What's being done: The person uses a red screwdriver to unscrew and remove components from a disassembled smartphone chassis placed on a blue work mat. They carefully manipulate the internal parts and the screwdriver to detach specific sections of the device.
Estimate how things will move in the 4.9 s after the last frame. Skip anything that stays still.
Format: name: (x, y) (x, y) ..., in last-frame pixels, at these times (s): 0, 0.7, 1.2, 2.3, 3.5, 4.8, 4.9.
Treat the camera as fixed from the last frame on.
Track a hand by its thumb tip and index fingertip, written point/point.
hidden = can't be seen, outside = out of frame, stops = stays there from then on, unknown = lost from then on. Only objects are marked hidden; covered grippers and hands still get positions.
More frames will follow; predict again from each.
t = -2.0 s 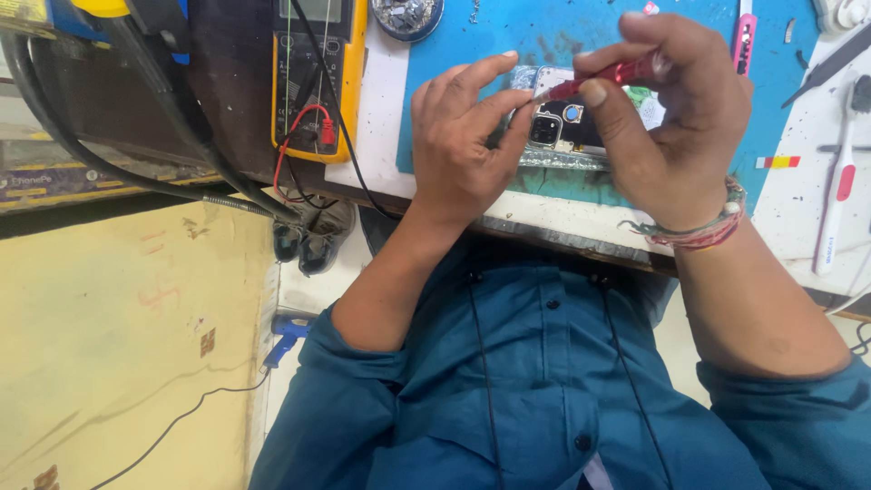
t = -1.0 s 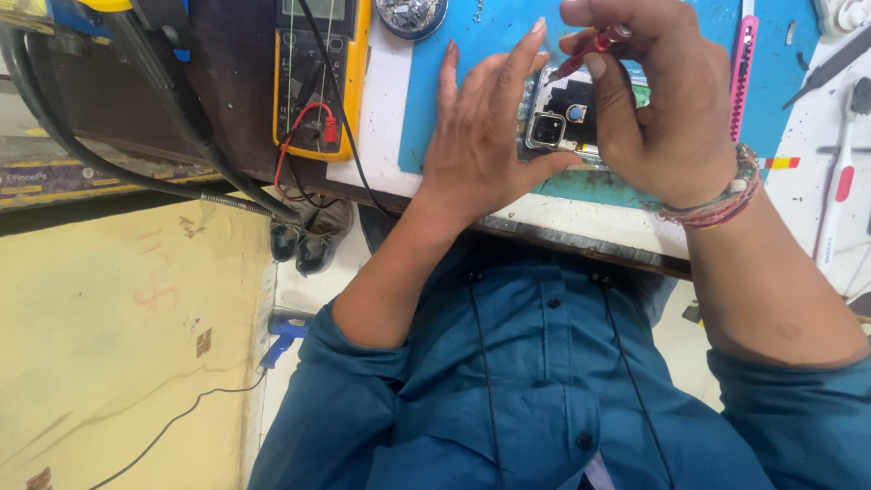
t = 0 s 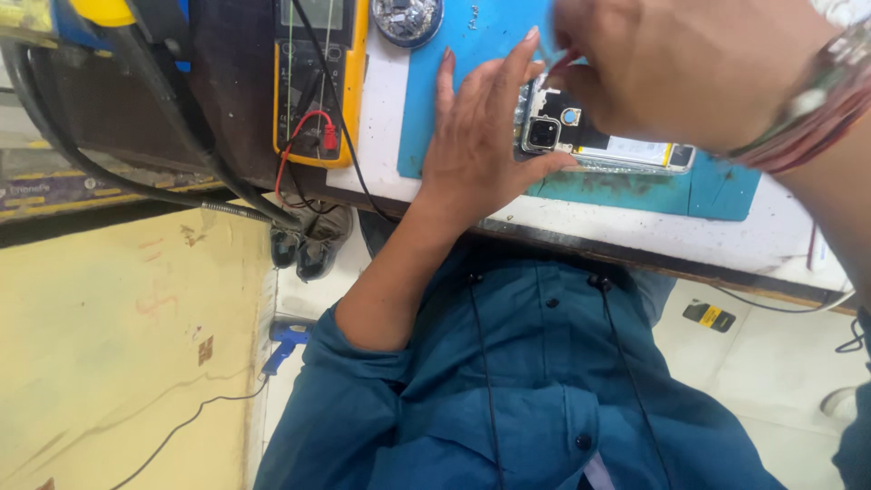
red precision screwdriver: (565, 63) (560, 77) (593, 26) hidden (596, 56) (624, 60) (620, 67)
left hand: (574, 173)/(526, 38) (573, 172)/(528, 41) (541, 146)/(506, 50) (534, 102)/(488, 24) (520, 96)/(512, 80) (533, 105)/(516, 99) (535, 106)/(518, 99)
right hand: (553, 68)/(604, 39) (557, 63)/(605, 44) (567, 44)/(587, 33) unknown

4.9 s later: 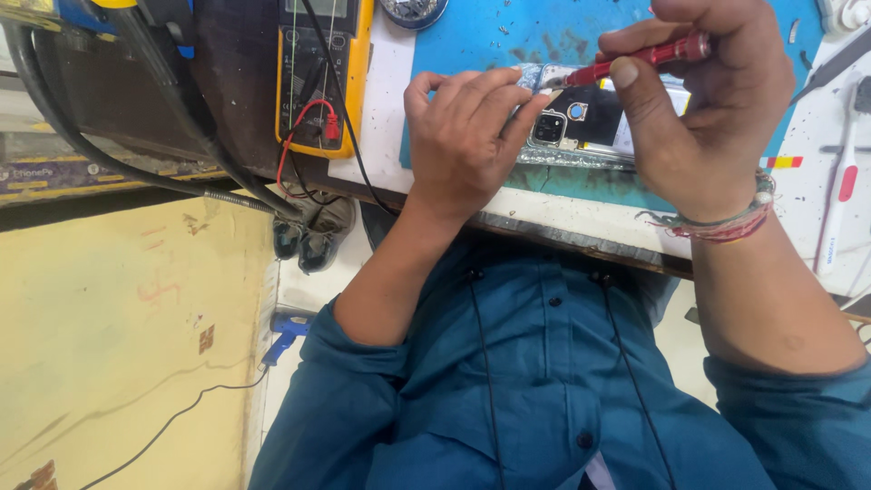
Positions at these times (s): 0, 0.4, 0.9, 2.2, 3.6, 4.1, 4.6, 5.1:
red precision screwdriver: (630, 64) (613, 76) (613, 84) (571, 83) hidden (592, 40) (542, 6) (667, 63)
left hand: (541, 102)/(524, 94) (542, 106)/(526, 96) (540, 104)/(525, 95) (577, 167)/(535, 40) (572, 162)/(546, 55) (572, 175)/(534, 67) (513, 103)/(489, 57) (572, 85)/(564, 66)
right hand: (630, 70)/(666, 27) (606, 73)/(634, 33) (599, 82)/(629, 39) (571, 84)/(570, 55) (570, 113)/(583, 81) (580, 64)/(592, 45) (547, 12)/outside (680, 76)/(724, 18)

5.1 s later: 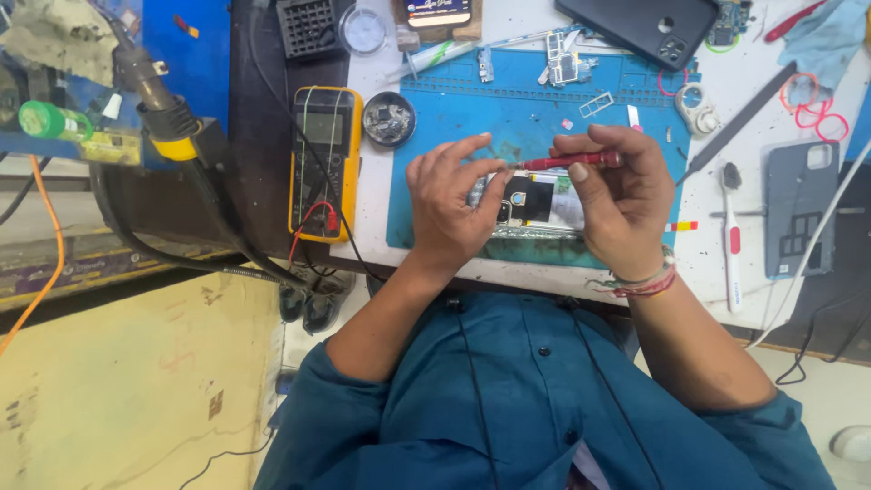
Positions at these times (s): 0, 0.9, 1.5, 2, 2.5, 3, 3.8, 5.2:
red precision screwdriver: (565, 162) (648, 187) (649, 191) (648, 192) (646, 193) (658, 188) (652, 194) (637, 192)
left hand: (507, 177)/(499, 165) (580, 196)/(581, 183) (580, 198)/(585, 183) (579, 198)/(581, 186) (578, 199)/(580, 185) (583, 238)/(576, 176) (578, 239)/(581, 185) (571, 279)/(604, 223)
right hand: (576, 169)/(593, 135) (651, 189)/(681, 167) (655, 193)/(684, 174) (654, 196)/(685, 175) (653, 197)/(684, 179) (664, 184)/(684, 158) (637, 191)/(656, 176) (648, 195)/(677, 195)

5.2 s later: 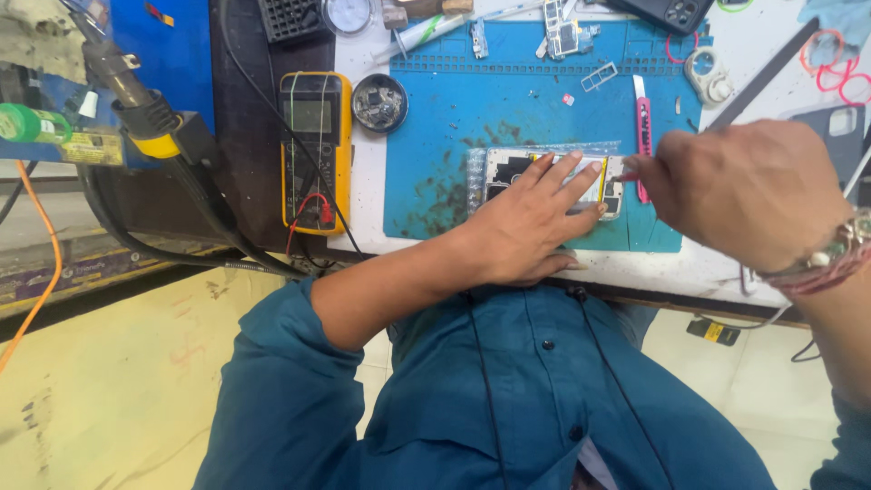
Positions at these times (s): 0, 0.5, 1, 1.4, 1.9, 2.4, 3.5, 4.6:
red precision screwdriver: (631, 176) (629, 178) (630, 173) (533, 116) (502, 125) (567, 151) (661, 147) (648, 153)
left hand: (566, 267)/(599, 207) (559, 287)/(593, 211) (565, 281)/(595, 210) (552, 259)/(551, 219) (462, 188)/(447, 164) (506, 191)/(496, 164) (582, 221)/(574, 177) (575, 263)/(577, 181)
right hand: (643, 178)/(675, 177) (636, 178)/(672, 175) (633, 163)/(673, 162) (528, 124)/(540, 101) (502, 133)/(514, 109) (581, 146)/(599, 114) (665, 147)/(689, 118) (651, 156)/(696, 153)

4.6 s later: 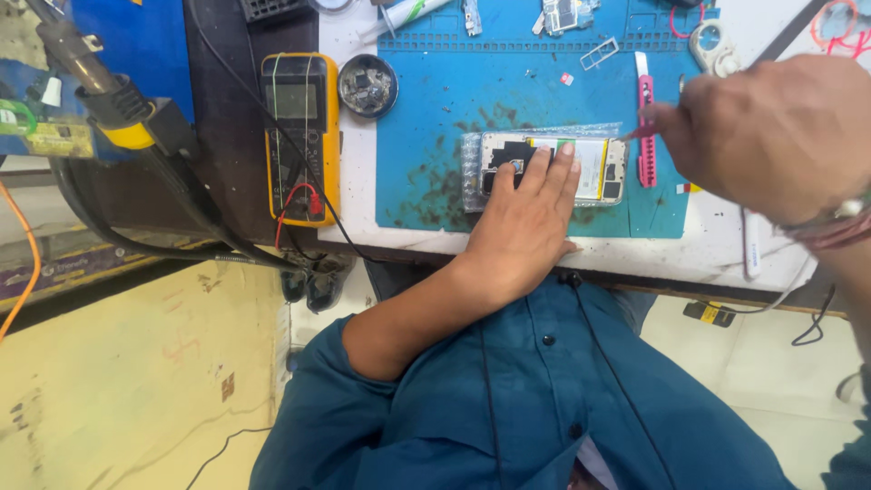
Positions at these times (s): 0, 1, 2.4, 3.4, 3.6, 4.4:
red precision screwdriver: (646, 131) (643, 130) (597, 114) (619, 144) (691, 143) (669, 185)
left hand: (572, 248)/(573, 162) (572, 247)/(574, 163) (524, 142)/(512, 118) (556, 168)/(551, 141) (572, 205)/(566, 160) (562, 207)/(561, 177)
right hand: (650, 134)/(698, 129) (645, 126)/(694, 127) (612, 117)/(648, 85) (628, 144)/(664, 113) (688, 145)/(725, 110) (670, 181)/(682, 154)

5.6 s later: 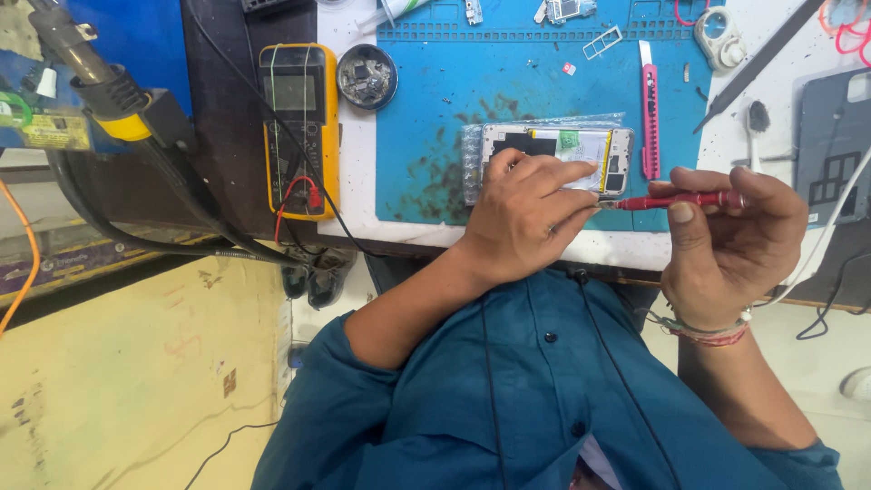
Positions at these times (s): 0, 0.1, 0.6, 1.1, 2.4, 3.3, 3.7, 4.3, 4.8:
red precision screwdriver: (672, 201) (672, 201) (670, 203) (651, 213) (662, 198) (657, 209) (661, 211) (630, 166) (611, 162)
opened smartphone chassis with bubble wrap: (558, 158) (558, 158) (558, 158) (558, 158) (558, 158) (558, 158) (558, 158) (513, 141) (504, 141)
left hand: (588, 213)/(590, 202) (587, 212)/(588, 202) (585, 209)/(585, 200) (587, 211)/(586, 202) (585, 233)/(602, 185) (599, 207)/(599, 193) (604, 211)/(604, 171) (549, 185)/(537, 117) (557, 200)/(556, 161)
right hand: (679, 200)/(732, 184) (680, 202)/(733, 187) (679, 207)/(730, 194) (656, 221)/(701, 198) (670, 198)/(687, 176) (683, 223)/(717, 212) (675, 218)/(716, 195) (642, 170)/(661, 145) (620, 159)/(630, 135)

